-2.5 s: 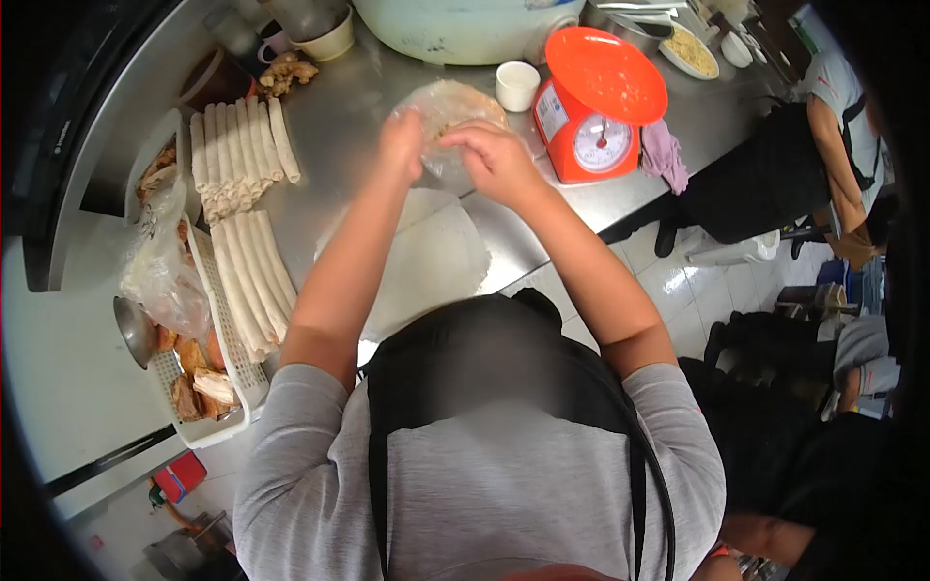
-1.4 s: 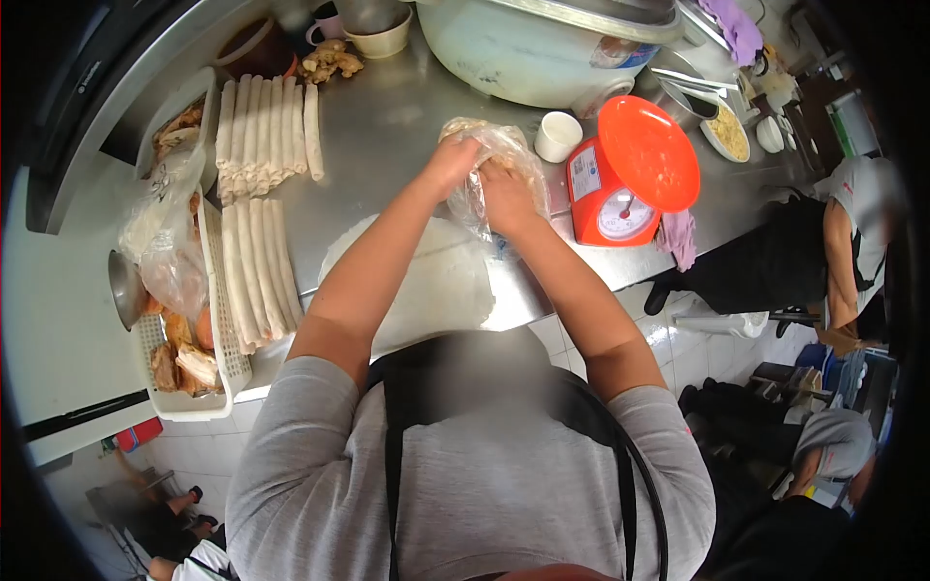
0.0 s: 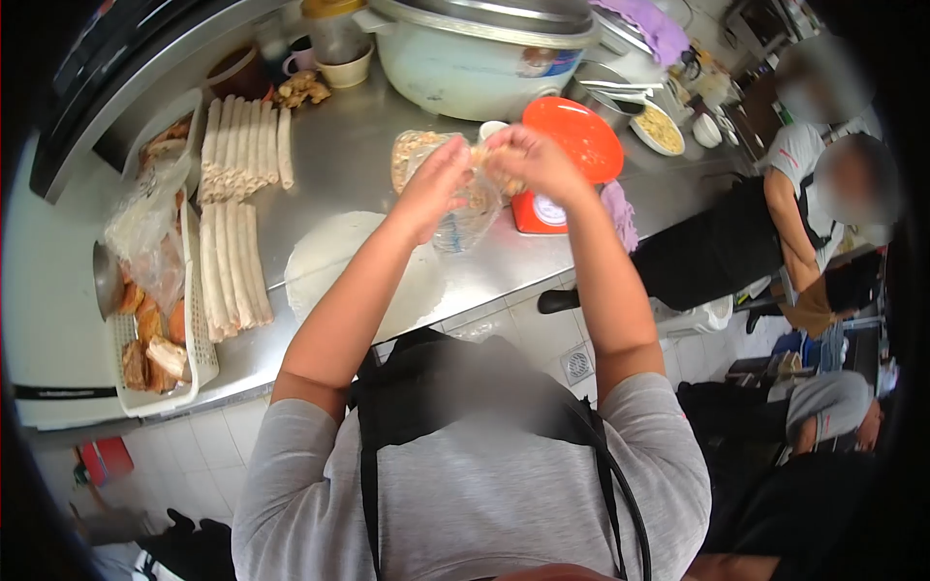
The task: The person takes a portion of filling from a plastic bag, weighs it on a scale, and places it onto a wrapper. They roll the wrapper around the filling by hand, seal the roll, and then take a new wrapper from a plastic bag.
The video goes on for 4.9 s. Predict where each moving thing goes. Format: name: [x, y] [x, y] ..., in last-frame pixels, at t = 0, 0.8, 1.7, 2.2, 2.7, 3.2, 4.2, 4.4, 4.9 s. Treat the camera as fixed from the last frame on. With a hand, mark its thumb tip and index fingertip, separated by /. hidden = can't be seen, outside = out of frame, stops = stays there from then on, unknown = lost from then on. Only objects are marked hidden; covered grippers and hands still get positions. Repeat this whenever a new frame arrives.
portion of pinkish filling: [491, 160] [572, 147] [578, 148] [347, 276] [348, 283] [346, 279] [359, 279] stops
left hand: [464, 149]/[462, 146] [323, 247]/[334, 241] [305, 316]/[299, 309] [309, 307]/[292, 288] [347, 296]/[340, 269] [341, 289]/[338, 261] [347, 290]/[350, 263] [348, 288]/[351, 270] [351, 283]/[350, 261]
right hand: [492, 158]/[490, 147] [573, 129]/[583, 120] [573, 150]/[573, 139] [342, 283]/[344, 256] [350, 292]/[344, 270] [352, 291]/[346, 263] [364, 294]/[360, 269] [357, 284]/[358, 269] [353, 290]/[353, 271]

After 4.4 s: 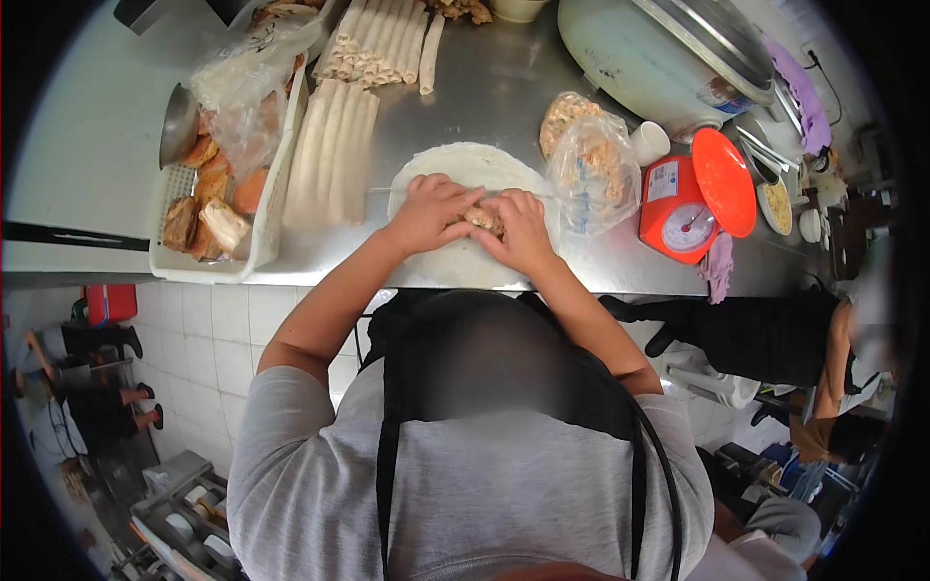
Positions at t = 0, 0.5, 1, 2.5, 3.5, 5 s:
portion of pinkish filling: [480, 218] [471, 211] [486, 221] [500, 227] [511, 229] [498, 224]
left hand: [465, 223]/[477, 206] [465, 218]/[473, 196] [474, 226]/[488, 207] [501, 236]/[509, 220] [510, 239]/[527, 220] [465, 225]/[469, 208]
right hand: [479, 224]/[488, 209] [465, 226]/[472, 207] [485, 230]/[497, 216] [511, 242]/[520, 226] [520, 247]/[526, 226] [532, 250]/[540, 233]

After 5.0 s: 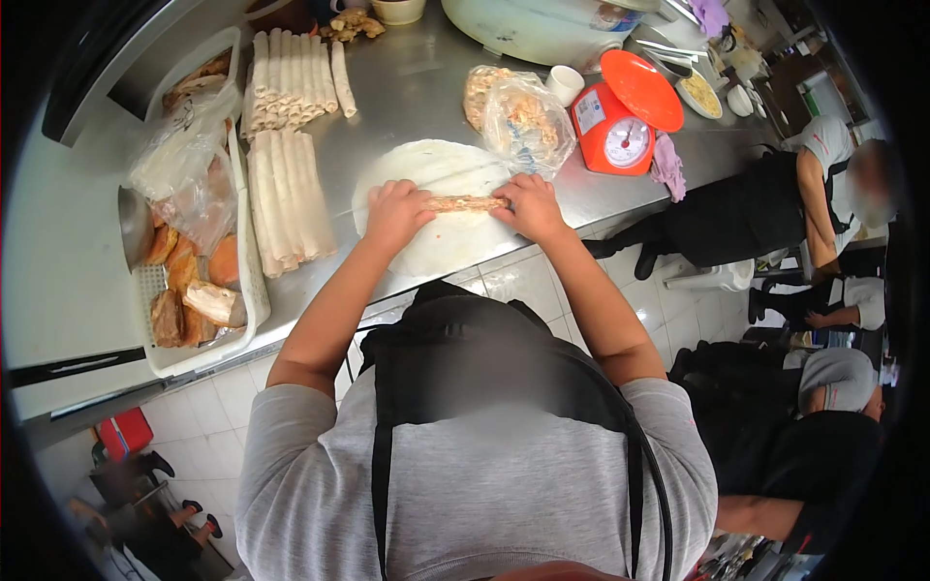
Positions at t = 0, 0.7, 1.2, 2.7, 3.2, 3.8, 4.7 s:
portion of pinkish filling: [459, 203] [422, 207] [415, 205] [440, 207] [410, 209] stops
left hand: [430, 216]/[428, 199] [410, 220]/[413, 197] [400, 216]/[401, 200] [361, 208]/[356, 182] [383, 215]/[384, 196] [391, 215]/[389, 196] [370, 220]/[362, 192]
right hand: [498, 214]/[499, 198] [425, 214]/[427, 202] [408, 217]/[410, 202] [377, 221]/[378, 198] [397, 214]/[402, 194] [407, 214]/[411, 196] [387, 208]/[388, 195]

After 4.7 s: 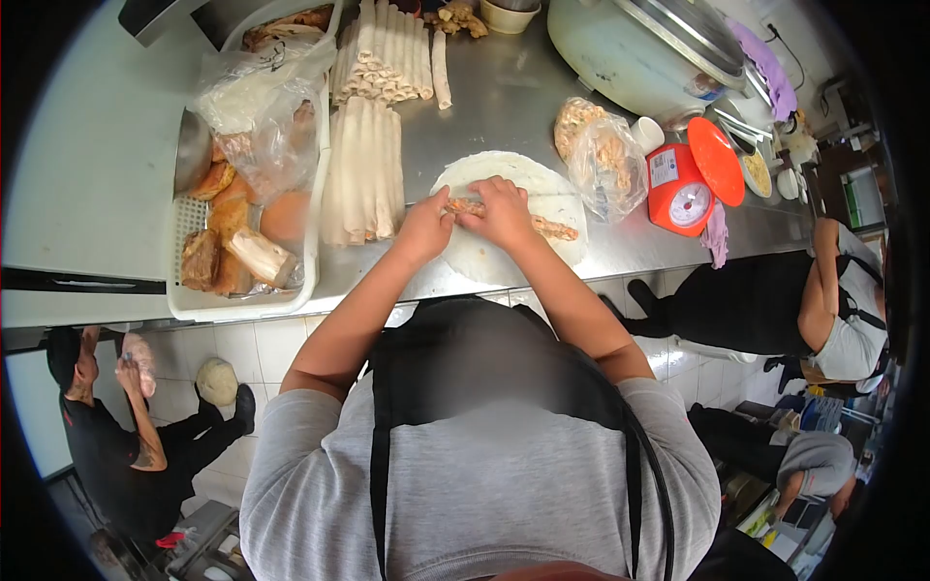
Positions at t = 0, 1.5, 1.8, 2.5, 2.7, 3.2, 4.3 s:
portion of pinkish filling: [491, 212] [496, 212] [515, 216] [541, 221] [548, 222] [550, 225] [525, 223]
left hand: [449, 217]/[446, 187] [473, 219]/[480, 202] [489, 224]/[495, 209] [519, 229]/[524, 216] [527, 229]/[529, 220] [487, 224]/[486, 207] [481, 218]/[486, 205]
right hand: [467, 209]/[471, 197] [484, 224]/[488, 207] [503, 224]/[505, 211] [532, 233]/[536, 221] [539, 233]/[543, 222] [558, 241]/[561, 227] [489, 223]/[494, 207]

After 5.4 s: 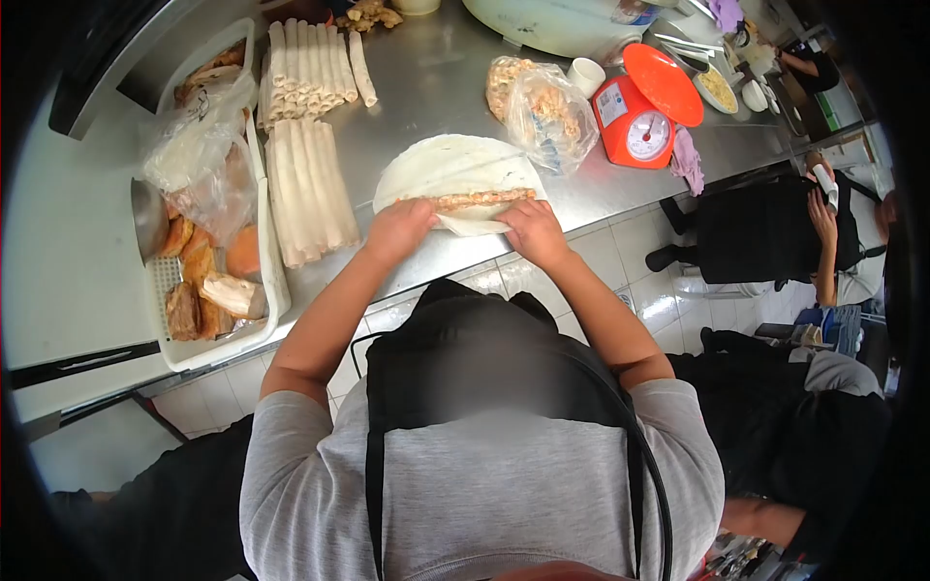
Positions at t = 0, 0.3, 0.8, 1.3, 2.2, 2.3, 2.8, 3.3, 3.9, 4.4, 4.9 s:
round white wrapper: [461, 186] [460, 208] [457, 194] [459, 193] [459, 195] [459, 195] [460, 195] [459, 197] [459, 199] [453, 201] [462, 199]
left hand: [434, 221]/[427, 212] [435, 263]/[432, 252] [425, 210]/[409, 212] [429, 214]/[409, 215] [414, 202]/[396, 209] [410, 194]/[392, 201] [411, 203]/[390, 202] [410, 206]/[392, 197] [409, 203]/[390, 200] [410, 194]/[392, 207] [437, 193]/[419, 181]
right hand: [506, 230]/[499, 222] [520, 242]/[519, 236] [476, 216]/[475, 204] [459, 226]/[458, 214] [434, 244]/[435, 227] [427, 243]/[429, 225] [406, 253]/[407, 235] [418, 252]/[414, 233] [471, 243]/[470, 223] [482, 237]/[485, 216] [458, 242]/[462, 228]

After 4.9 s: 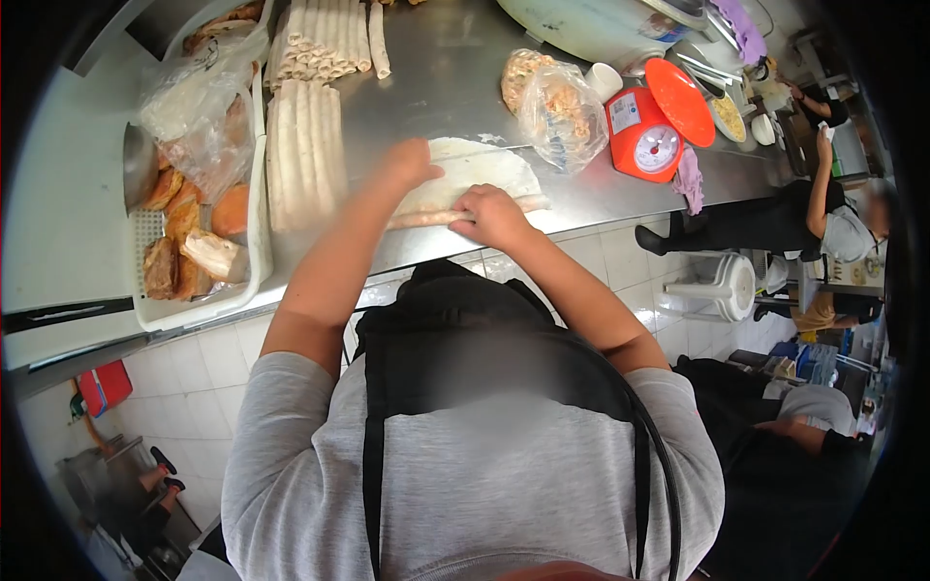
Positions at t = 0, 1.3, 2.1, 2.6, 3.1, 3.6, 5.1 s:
left hand: [439, 174]/[422, 160] [439, 171]/[424, 162] [440, 170]/[423, 161] [440, 172]/[422, 164] [440, 173]/[423, 163] [437, 169]/[424, 163] [415, 212]/[414, 200]
right hand: [454, 227]/[460, 213] [481, 230]/[491, 210] [514, 226]/[524, 207] [497, 229]/[508, 211] [473, 229]/[489, 212] [458, 232]/[467, 215] [508, 208]/[511, 194]

